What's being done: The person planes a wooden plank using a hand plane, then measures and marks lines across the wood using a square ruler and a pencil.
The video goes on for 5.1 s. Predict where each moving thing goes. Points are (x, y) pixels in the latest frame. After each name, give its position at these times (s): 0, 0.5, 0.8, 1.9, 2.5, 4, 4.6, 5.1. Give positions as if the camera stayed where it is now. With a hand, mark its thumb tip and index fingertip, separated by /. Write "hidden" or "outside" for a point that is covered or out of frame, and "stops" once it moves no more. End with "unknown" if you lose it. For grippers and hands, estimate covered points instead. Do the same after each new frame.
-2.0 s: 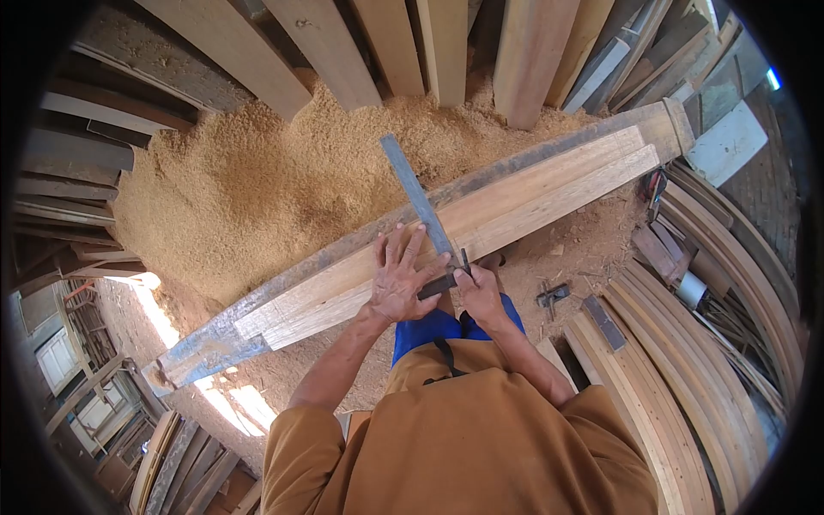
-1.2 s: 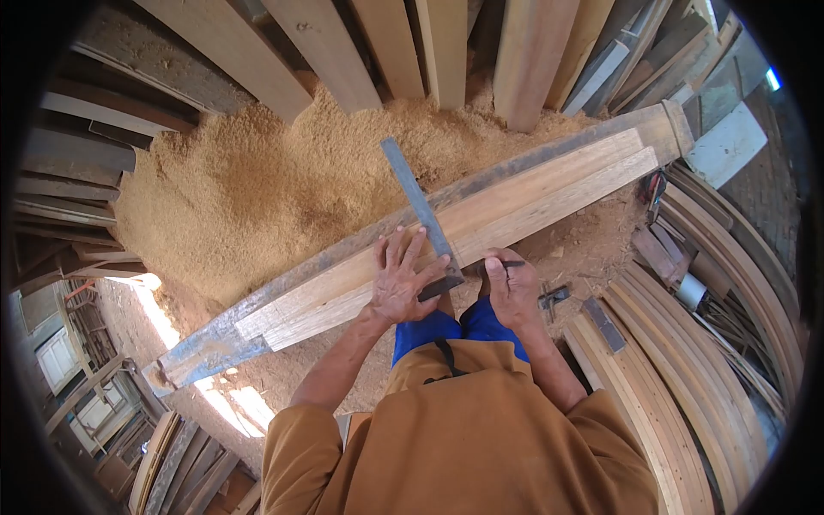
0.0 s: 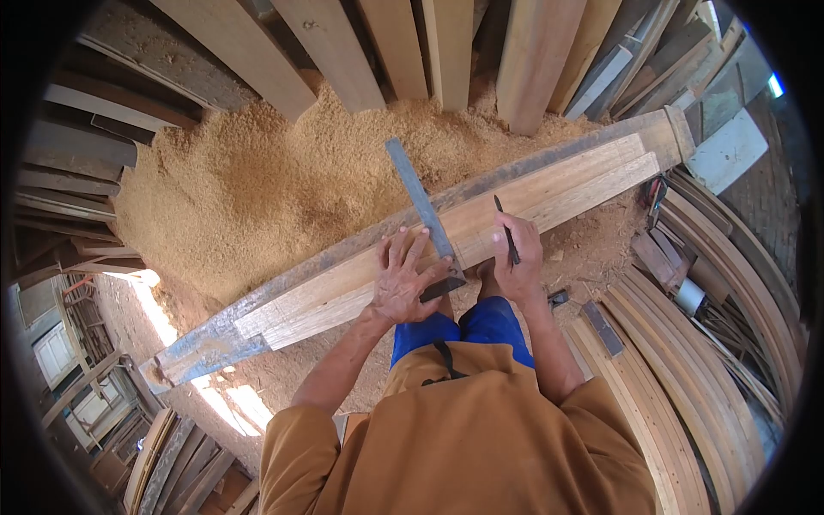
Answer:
metal try square with dark handle: (426, 209) (425, 209) (425, 209) (430, 208) (431, 207) (449, 202) stops
dark pencil: (507, 232) (486, 245) (465, 236) (495, 253) (492, 253) (512, 251) (513, 250) (489, 227)
left hand: (434, 300)/(450, 264) (434, 301)/(448, 264) (437, 300)/(448, 264) (439, 302)/(456, 260) (441, 301)/(456, 257) (456, 293)/(470, 250) stops
right hand: (499, 232)/(498, 216) (480, 245)/(482, 228) (459, 240)/(457, 223) (486, 252)/(486, 238) (484, 252)/(483, 239) (504, 251)/(503, 239) (503, 250)/(503, 238) (483, 230)/(480, 212)

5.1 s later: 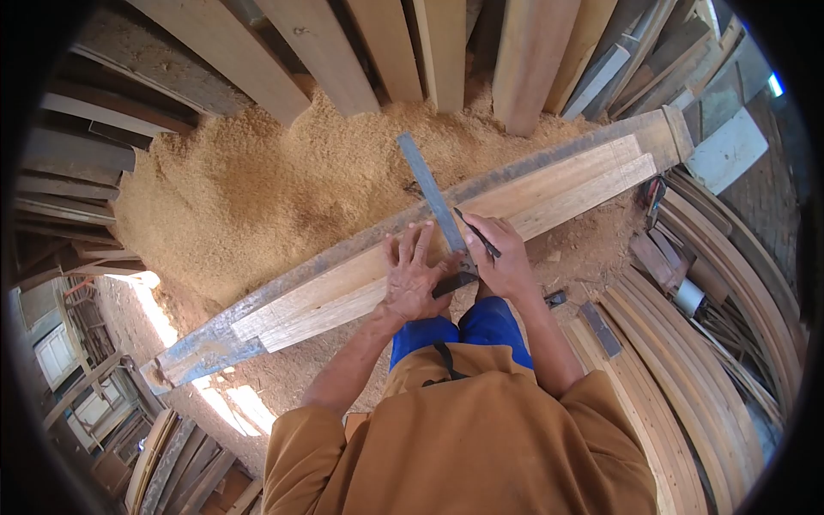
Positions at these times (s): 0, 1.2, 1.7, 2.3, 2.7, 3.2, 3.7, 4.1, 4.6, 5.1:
metal try square with dark handle: (439, 205) hidden (445, 202) (445, 203) (446, 206) (615, 205) (678, 164) (676, 147) (668, 147) (668, 147)
dark pencil: (478, 233) (504, 251) (494, 240) (493, 260) (487, 261) (611, 266) (665, 213) (659, 182) (652, 172) (641, 129)
right hand: (471, 236)/(469, 217) (497, 252)/(494, 236) (487, 242)/(485, 227) (485, 258)/(482, 248) (475, 270)/(475, 273) (609, 246)/(602, 249) (671, 194)/(670, 196) (662, 166)/(658, 164) (648, 171)/(648, 175) (636, 113)/(635, 113)

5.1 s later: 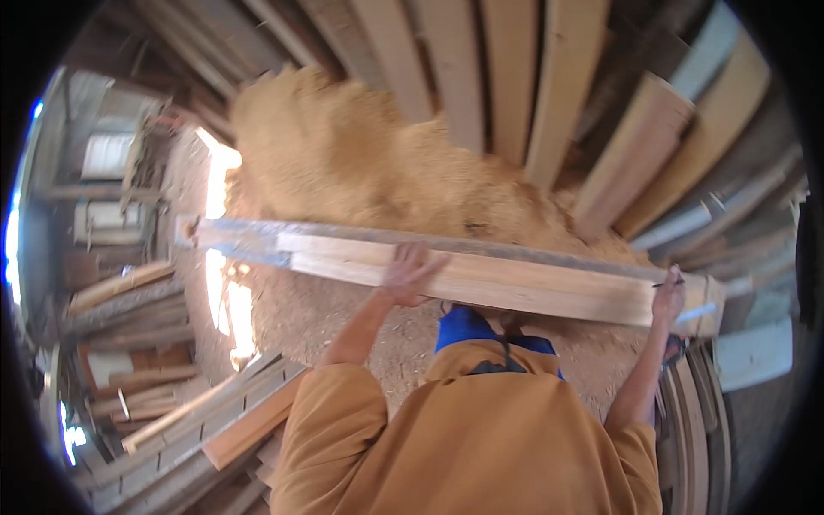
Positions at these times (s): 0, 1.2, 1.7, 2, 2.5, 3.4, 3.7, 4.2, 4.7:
dark pencil: (667, 283) hidden (565, 248) (586, 264) (505, 233) (481, 199) (451, 177) (486, 139) (695, 328)
long light wooden plank: (476, 269) (476, 269) (479, 271) (489, 273) (480, 255) (465, 237) (443, 221) (270, 84) (544, 150)
left hand: (425, 298)/(445, 255) (425, 292)/(446, 265) (437, 269)/(437, 237) (450, 276)/(449, 237) (452, 260)/(445, 219) (387, 236)/(424, 246) (348, 223)/(370, 206) (208, 141)/(218, 91) (511, 192)/(535, 102)
right hand: (668, 267)/(672, 268) (495, 248)/(505, 250) (556, 233)/(557, 231) (578, 252)/(582, 246) (486, 272)/(499, 239) (475, 257)/(482, 226) (447, 243)/(444, 203) (411, 184)/(461, 115) (690, 295)/(710, 291)

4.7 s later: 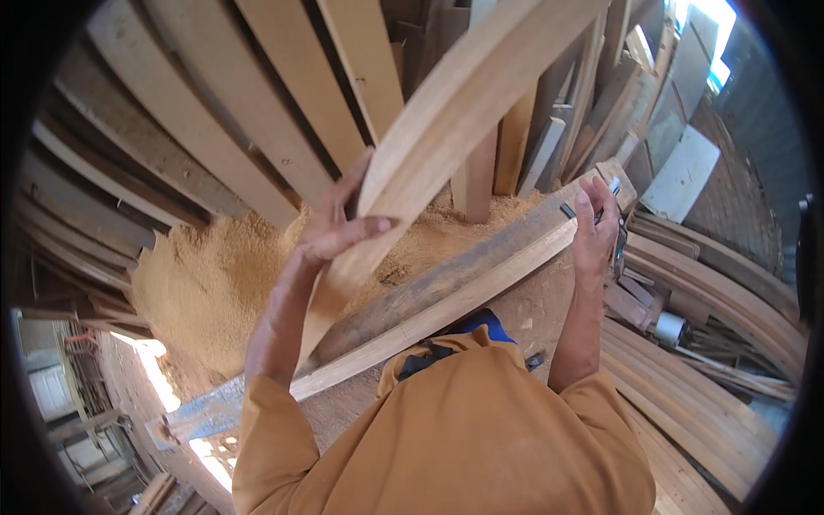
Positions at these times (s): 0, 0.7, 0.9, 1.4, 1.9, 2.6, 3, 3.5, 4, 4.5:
dark pencil: (603, 210) (582, 249) (583, 246) (578, 238) (590, 229) (578, 236) (560, 227) (534, 216) (480, 239) (478, 237)
long light wooden plank: (399, 180) (471, 268) (462, 277) (450, 287) (456, 286) (452, 287) (457, 286) (430, 302) (418, 310) (428, 303)
long light wooden plank: (444, 313) (444, 313) (444, 313) (444, 313) (469, 300) (472, 298) (475, 297) (439, 319) (425, 328) (435, 323)
left hand: (394, 233)/(369, 152) (461, 279)/(458, 251) (438, 292)/(441, 268) (423, 311)/(423, 288) (426, 346)/(438, 305) (423, 347)/(440, 307) (440, 336)/(456, 298) (393, 357)/(371, 323) (396, 360)/(383, 322) (403, 358)/(394, 316)
right hand: (579, 194)/(594, 177) (574, 237)/(580, 243) (572, 232)/(582, 240) (564, 228)/(578, 232) (566, 225)/(571, 220) (557, 237)/(561, 230) (565, 229)/(569, 221) (514, 239)/(520, 218) (466, 261)/(470, 248) (465, 260)/(470, 251)

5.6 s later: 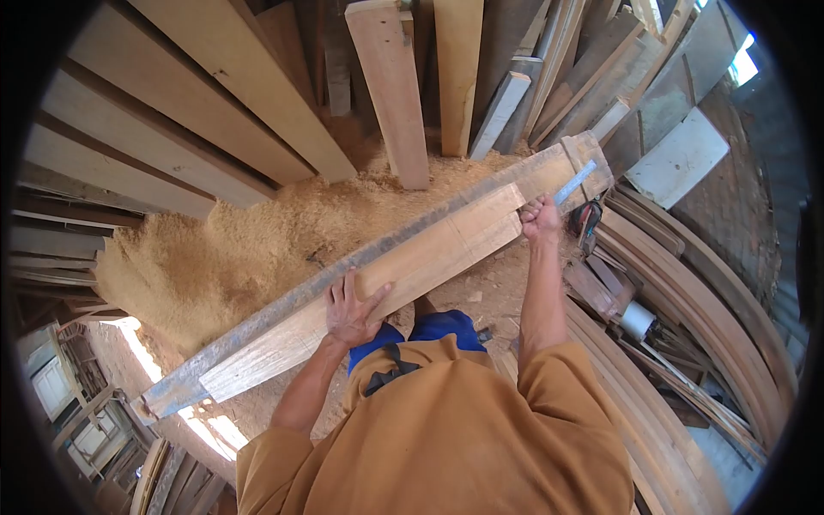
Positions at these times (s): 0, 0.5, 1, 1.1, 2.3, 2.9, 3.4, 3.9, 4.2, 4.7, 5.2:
dark pencil: hidden hidden hidden hidden (358, 276) (331, 289) (337, 289) stops
long light wooden plank: hidden (397, 266) (394, 264) (394, 264) (377, 272) (369, 272) (363, 271) (372, 263) stops
long light wooden plank: hidden (410, 284) (406, 285) (406, 285) (334, 331) (306, 346) (284, 358) (275, 361) (388, 288) stops
right hand: (549, 189)/(547, 200) (554, 187)/(554, 198) (545, 191)/(546, 200) (542, 191)/(543, 200) (360, 327)/(343, 278) (354, 336)/(327, 289) (360, 332)/(329, 286) stops

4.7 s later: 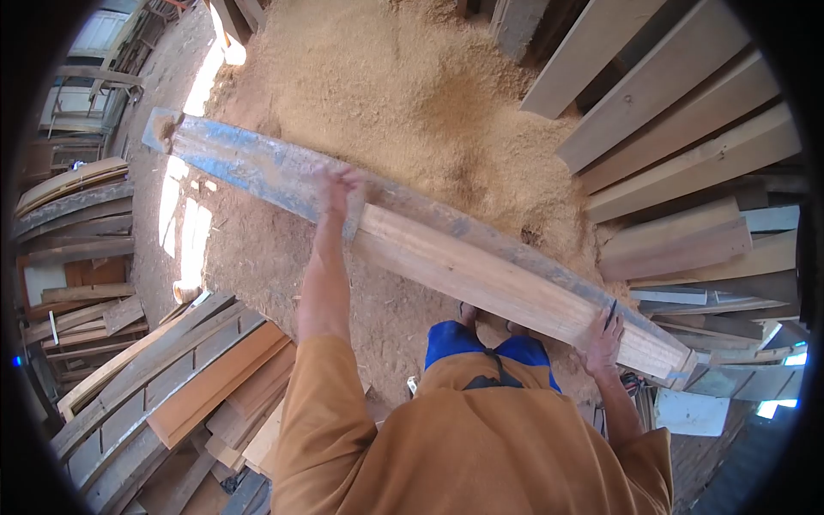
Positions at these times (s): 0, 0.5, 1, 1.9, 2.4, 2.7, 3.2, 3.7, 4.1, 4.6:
dark pencil: (610, 314) (611, 315) (610, 314) (609, 312) (606, 311) (644, 310) stops
long light wooden plank: (515, 276) (515, 276) (515, 276) (515, 276) (573, 307) (584, 313) (587, 313) (583, 310) stops
long light wooden plank: (505, 300) (505, 300) (505, 300) (505, 300) (563, 328) (574, 333) stops
left hand: (331, 162)/(338, 162) (345, 160)/(362, 163) (337, 162)/(337, 162) (507, 284)/(515, 233) (525, 326)/(563, 285) stops
right hand: (579, 352)/(609, 309) (577, 352)/(609, 308) (578, 351)/(609, 308) (575, 349)/(606, 309) (573, 348)/(607, 308) (612, 321)/(640, 303) (631, 319)/(642, 309) (631, 318)/(634, 314) stops

